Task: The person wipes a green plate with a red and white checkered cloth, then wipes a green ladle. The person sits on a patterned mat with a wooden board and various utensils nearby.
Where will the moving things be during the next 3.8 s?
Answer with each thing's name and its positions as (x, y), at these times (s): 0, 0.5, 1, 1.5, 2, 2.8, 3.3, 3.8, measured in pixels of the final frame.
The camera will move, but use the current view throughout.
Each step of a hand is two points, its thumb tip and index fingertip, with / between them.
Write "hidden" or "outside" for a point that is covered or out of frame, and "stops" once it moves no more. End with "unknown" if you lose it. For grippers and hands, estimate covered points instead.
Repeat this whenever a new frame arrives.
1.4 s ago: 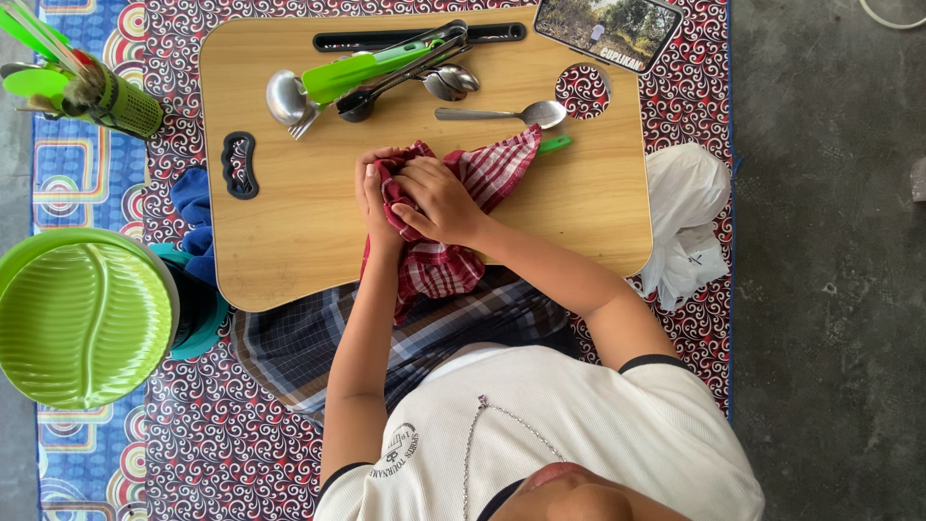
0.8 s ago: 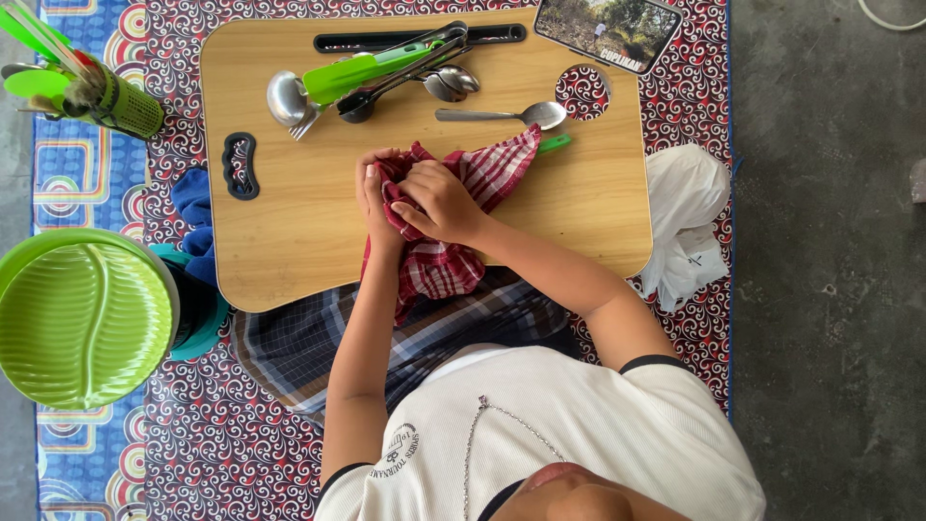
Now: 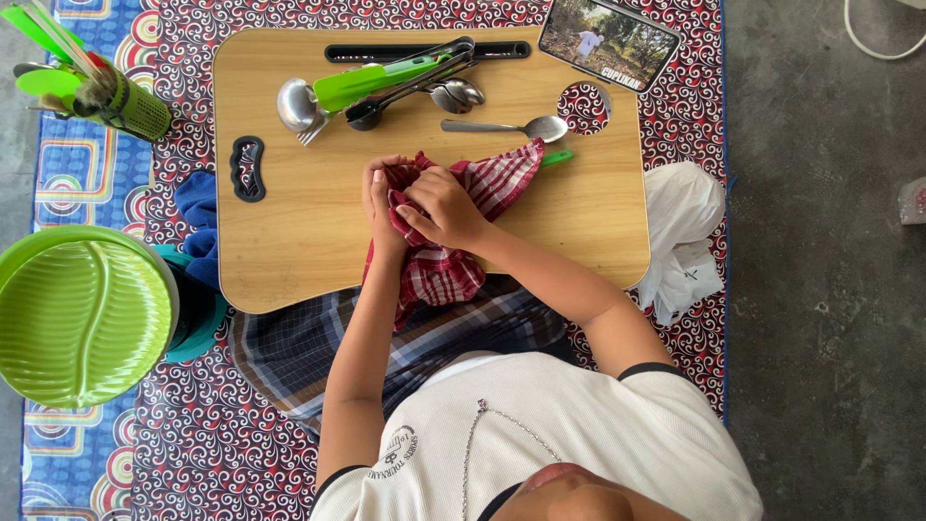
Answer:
green ladle: (553, 158) (551, 157) (554, 159) (554, 157) (556, 159) (557, 156) (549, 139) (560, 155)
left hand: (378, 172)/(398, 161) (377, 172)/(396, 160) (378, 173)/(398, 162) (378, 173)/(398, 161) (378, 173)/(397, 161) (378, 173)/(398, 161) (381, 175)/(400, 188) (387, 178)/(399, 206)
right hand: (399, 210)/(408, 198) (401, 212)/(405, 196) (403, 212)/(407, 196) (402, 212)/(410, 201) (402, 213)/(407, 200) (401, 215)/(407, 188) (433, 163)/(432, 143) (595, 66)/(627, 34)

